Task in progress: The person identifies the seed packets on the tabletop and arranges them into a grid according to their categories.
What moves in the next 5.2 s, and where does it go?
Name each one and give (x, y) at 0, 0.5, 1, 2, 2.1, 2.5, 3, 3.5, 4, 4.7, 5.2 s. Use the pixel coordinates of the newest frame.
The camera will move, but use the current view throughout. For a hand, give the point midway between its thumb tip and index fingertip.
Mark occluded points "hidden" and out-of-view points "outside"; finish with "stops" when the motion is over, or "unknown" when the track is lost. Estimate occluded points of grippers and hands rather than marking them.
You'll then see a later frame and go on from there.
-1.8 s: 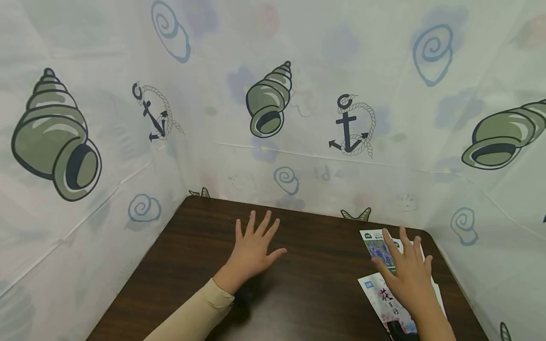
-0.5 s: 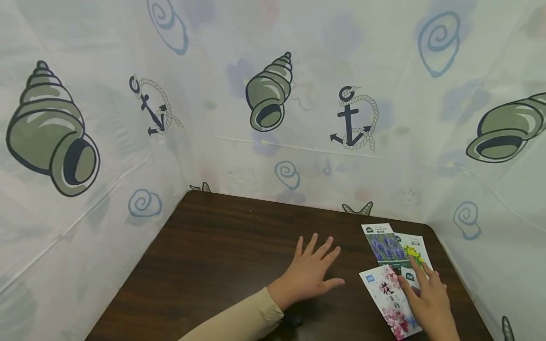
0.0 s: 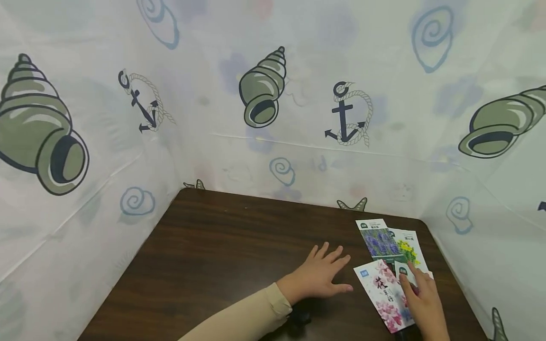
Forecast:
pink blossom seed packet: (385, 295) (385, 295) (384, 294) (370, 307) (367, 307) (360, 307) (355, 306) (346, 305) (338, 297) (320, 281) (309, 271)
left hand: (345, 270) (364, 295) (369, 309) (359, 312) (356, 313) (350, 315) (343, 317) (334, 312) (329, 304) (312, 288) (302, 277)
right hand: (399, 267) (405, 269) (400, 273) (398, 277) (398, 278) (397, 278) (396, 278) (394, 279) stops

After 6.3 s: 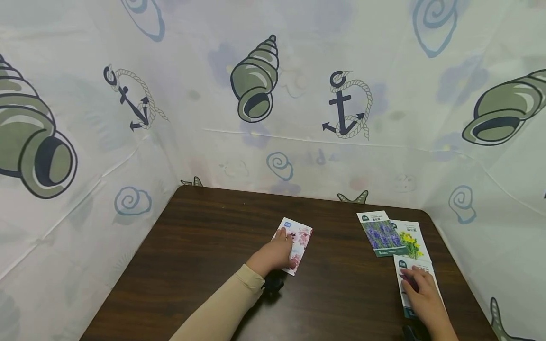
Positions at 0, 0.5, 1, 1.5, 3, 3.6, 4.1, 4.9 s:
pink blossom seed packet: (289, 245) (280, 237) (272, 228) (270, 220) (267, 214) stops
magenta leaf seed packet: (418, 286) (418, 286) (418, 286) (418, 286) (415, 284) (414, 290) (410, 295) (390, 296)
left hand: (286, 249) (278, 240) (271, 231) (270, 222) (269, 214) stops
right hand: (394, 274) (394, 274) (393, 275) (394, 272) (401, 277) (400, 284) (395, 291) (375, 294)

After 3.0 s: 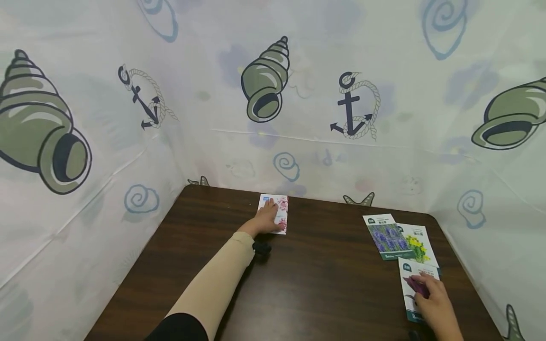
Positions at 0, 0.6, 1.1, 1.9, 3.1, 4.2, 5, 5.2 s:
magenta leaf seed packet: (422, 291) (421, 296) (417, 302) (396, 302) (366, 283) (350, 261) (344, 253) (340, 249)
right hand: (408, 283) (407, 290) (401, 298) (380, 300) (352, 281) (334, 259) (329, 256) (326, 248)

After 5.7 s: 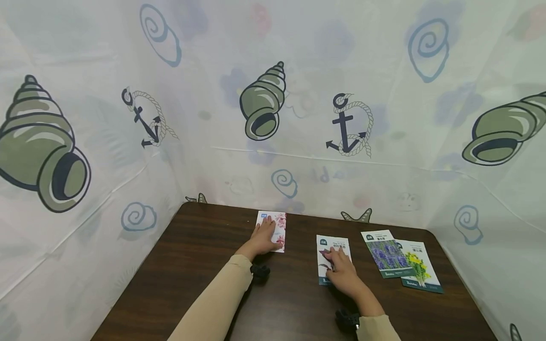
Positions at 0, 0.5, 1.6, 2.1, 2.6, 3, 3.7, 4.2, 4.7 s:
magenta leaf seed packet: (334, 260) (334, 259) (327, 252) (325, 247) (322, 242) (321, 241) (321, 237) (320, 239) (321, 233)
right hand: (319, 263) (317, 262) (312, 254) (308, 250) (304, 244) (308, 250) (305, 246) (306, 246) (317, 234)

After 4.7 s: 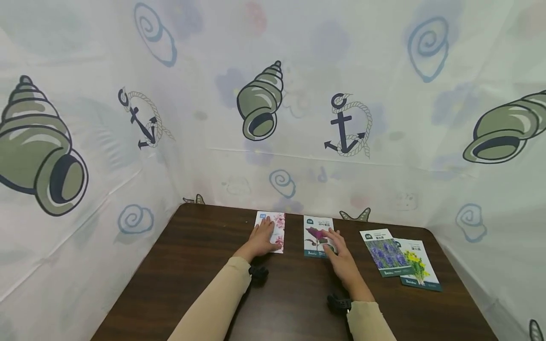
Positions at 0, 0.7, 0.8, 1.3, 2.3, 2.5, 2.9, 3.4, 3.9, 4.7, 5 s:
lavender seed packet: (386, 253) (386, 253) (386, 253) (386, 253) (386, 253) (386, 250) (385, 250) (380, 248) (373, 252) (369, 254) (369, 255)
right hand: (315, 237) (334, 233) (339, 232) (367, 231) (382, 242) (380, 243) (374, 246) (369, 247) (362, 250) (356, 253) (355, 252)

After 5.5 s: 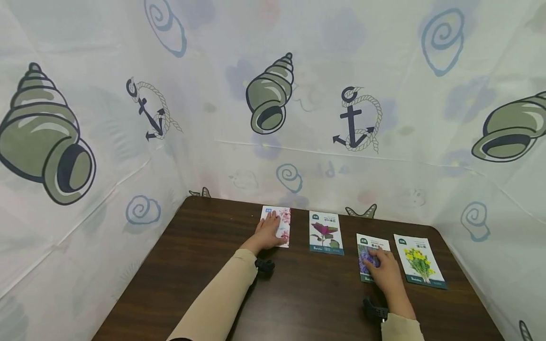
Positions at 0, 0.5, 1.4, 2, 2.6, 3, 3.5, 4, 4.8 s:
lavender seed packet: (375, 259) (374, 266) (370, 276) (360, 284) (338, 293) (332, 294) (327, 293) (312, 287) (288, 284)
right hand: (360, 255) (358, 262) (355, 273) (348, 281) (325, 289) (318, 290) (311, 291) (298, 288) (275, 283)

